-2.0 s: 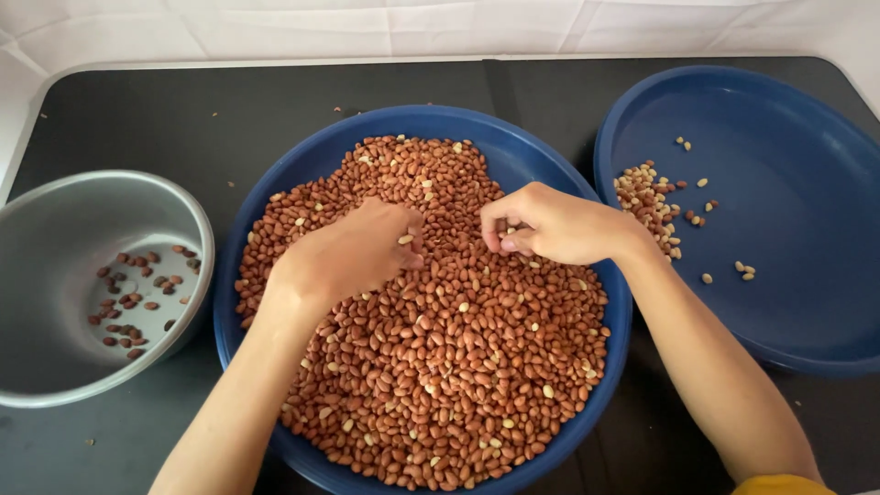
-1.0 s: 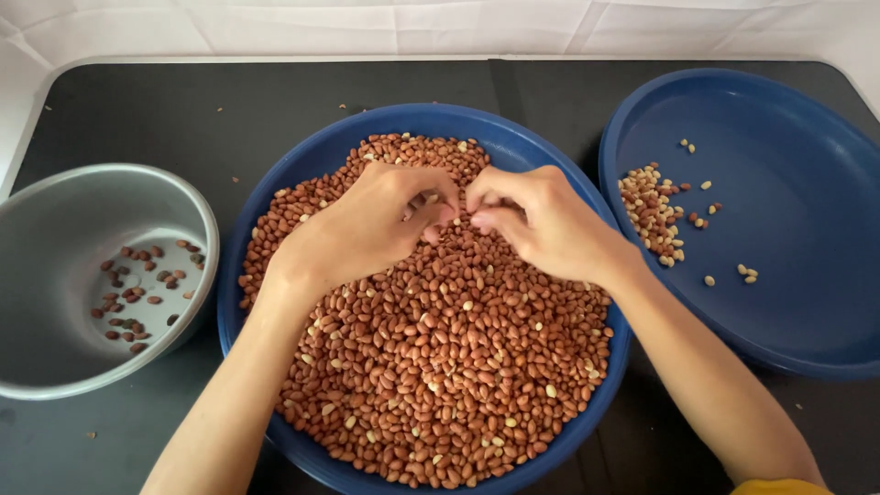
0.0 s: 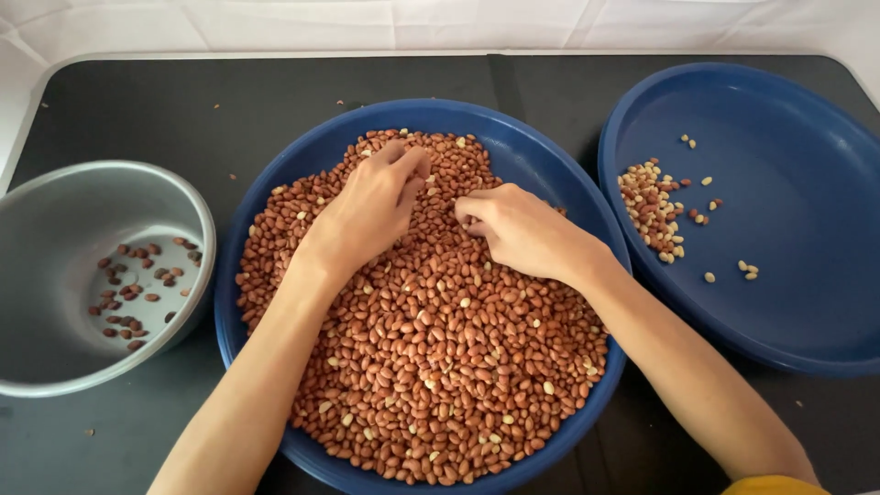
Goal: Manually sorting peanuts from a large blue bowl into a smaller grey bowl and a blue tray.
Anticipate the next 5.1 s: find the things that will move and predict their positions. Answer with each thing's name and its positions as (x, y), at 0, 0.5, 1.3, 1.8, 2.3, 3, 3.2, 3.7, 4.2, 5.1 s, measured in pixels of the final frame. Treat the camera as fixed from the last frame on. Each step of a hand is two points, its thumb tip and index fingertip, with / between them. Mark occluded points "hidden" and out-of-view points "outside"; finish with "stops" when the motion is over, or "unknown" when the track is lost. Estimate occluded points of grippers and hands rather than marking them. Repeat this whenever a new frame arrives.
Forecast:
left hand: (416, 178)/(423, 179) (437, 205)/(436, 229) (405, 216)/(412, 254) (394, 217)/(397, 252) (396, 241)/(386, 259) (406, 260)/(418, 255) (417, 253)/(437, 263) (350, 297)/(359, 290) (350, 300)/(366, 283) (349, 295)/(369, 297)
right hand: (478, 224)/(442, 213) (638, 168)/(608, 187) (634, 184)/(644, 193) (660, 149)/(626, 136) (483, 286)/(455, 272) (472, 297)/(450, 300) (483, 284)/(461, 285) (560, 304)/(551, 308) (537, 326)/(528, 328) (551, 303)/(543, 322)

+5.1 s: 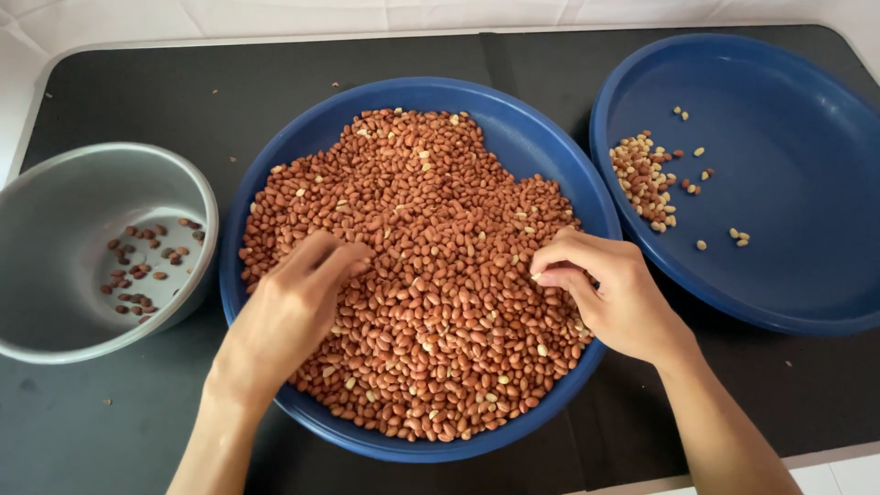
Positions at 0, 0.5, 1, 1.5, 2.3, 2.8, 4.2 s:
pale peanut: (535, 276) (665, 181) hidden hidden hidden hidden hidden
left hand: (347, 264)/(366, 265) (386, 289)/(400, 263) (387, 285)/(399, 254) (388, 282)/(397, 254) (362, 290)/(403, 265) (451, 351)/(453, 334) (451, 337)/(464, 309)
right hand: (541, 264)/(533, 283) (683, 182)/(669, 189) (657, 194)/(650, 177) (540, 352)/(553, 358) (666, 188)/(664, 185) (485, 347)/(468, 334) (487, 313)/(482, 307)

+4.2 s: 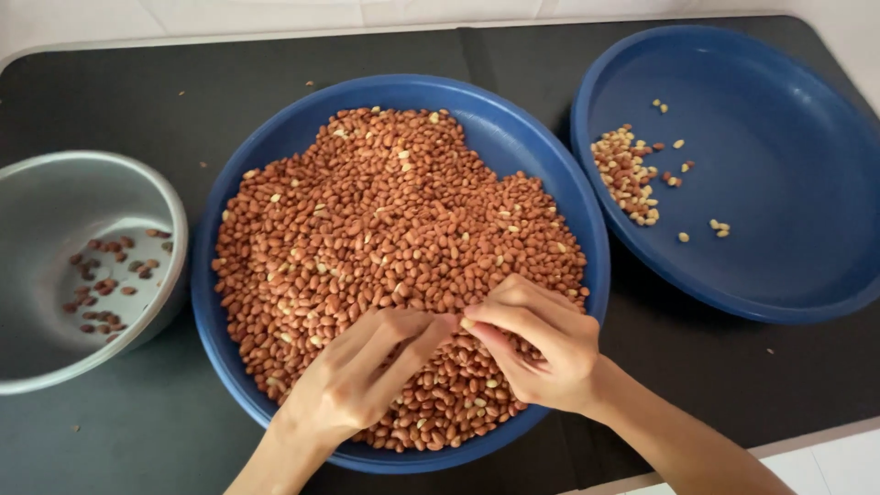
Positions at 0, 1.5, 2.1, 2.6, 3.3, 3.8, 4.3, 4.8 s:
partly skinned peanut: (463, 322) hidden hidden (439, 342) (449, 330) hidden hidden hidden
left hand: (436, 347)/(448, 319) (432, 357)/(439, 353) (443, 373)/(450, 357) (443, 368)/(443, 351) (431, 339)/(451, 323) (349, 273)/(359, 259) (347, 265)/(357, 251) (357, 276)/(371, 259)
right hand: (472, 321)/(467, 315) (453, 347)/(455, 330) (458, 358)/(454, 336) (449, 357)/(443, 330) (452, 334)/(452, 324) (611, 185)/(600, 191) (557, 219)/(551, 230) (459, 347)/(448, 332)

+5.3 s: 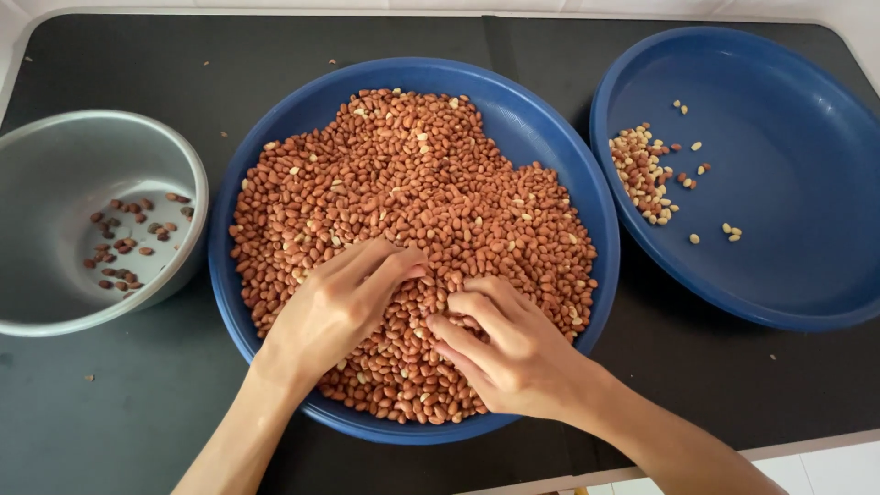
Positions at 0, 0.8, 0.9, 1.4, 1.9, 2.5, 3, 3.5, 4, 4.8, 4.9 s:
reddish-brown peanut: hidden (472, 312) (468, 311) (674, 159) hidden hidden hidden hidden hidden hidden hidden
left hand: (407, 275)/(421, 260) (447, 316)/(459, 310) (450, 317)/(462, 311) (430, 298)/(427, 273) (411, 288)/(421, 277) (411, 289)/(423, 277) (395, 280)/(426, 272) (382, 275)/(417, 248) (362, 286)/(413, 254) (348, 286)/(414, 259) (344, 292)/(416, 258)
right hand: (437, 344)/(434, 323) (479, 315)/(470, 302) (475, 312)/(469, 307) (681, 162)/(676, 170) (564, 307)/(554, 302) (556, 299)/(562, 309) (563, 241)/(549, 247) (612, 204)/(609, 204) (557, 285)/(562, 292) (548, 282)/(551, 285) (549, 276)/(550, 281)

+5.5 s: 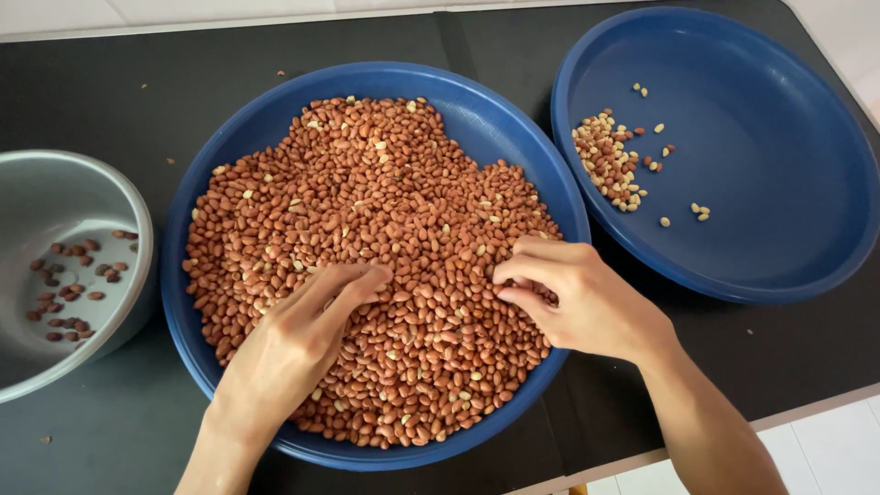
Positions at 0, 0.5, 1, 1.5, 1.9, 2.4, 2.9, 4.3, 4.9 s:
reddish-brown peanut: hidden hidden hidden hidden (439, 315) (435, 322) hidden (685, 233) (685, 233)
left hand: (323, 312)/(385, 273) (317, 317)/(385, 273) (318, 312)/(382, 272) (363, 313)/(406, 284) (397, 317)/(419, 310) (419, 332)/(421, 321) (396, 396)/(431, 346) (428, 337)/(426, 326) (428, 346)/(447, 341)
right hand: (502, 292)/(497, 290) (516, 244)/(510, 249) (632, 163)/(630, 152) (474, 281)/(462, 278) (452, 317)/(441, 305) (440, 322)/(437, 313) (620, 154)/(607, 162) (458, 313)/(447, 323) (443, 338)/(449, 321)

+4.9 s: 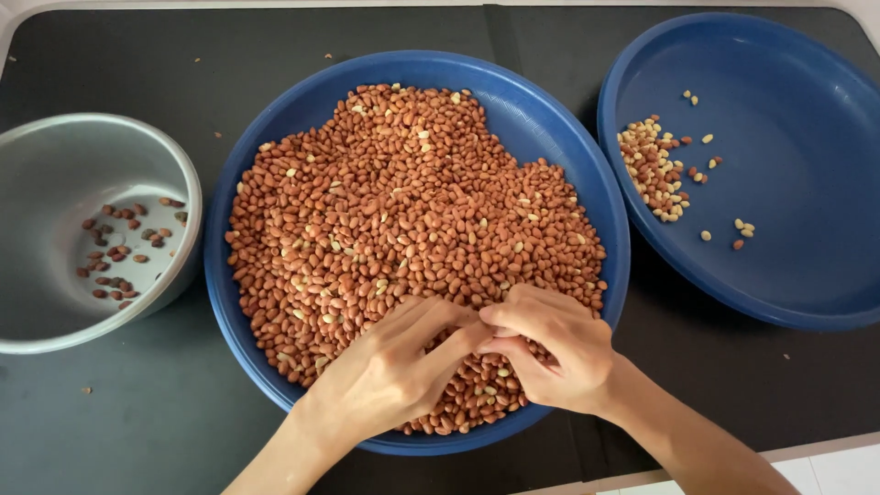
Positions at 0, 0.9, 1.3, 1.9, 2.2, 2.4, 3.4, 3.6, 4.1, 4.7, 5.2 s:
left hand: (464, 337)/(485, 334) (113, 218)/(101, 215) (200, 272)/(201, 277) (235, 312)/(249, 316) (256, 292)/(275, 287) (292, 272)/(308, 268) (385, 290)/(387, 291) (397, 296)/(389, 299) (393, 313)/(389, 306) (422, 318)/(409, 315) (143, 220)/(155, 211)
right hand: (478, 331)/(489, 314) (477, 330)/(475, 301) (468, 345)/(457, 309) stops

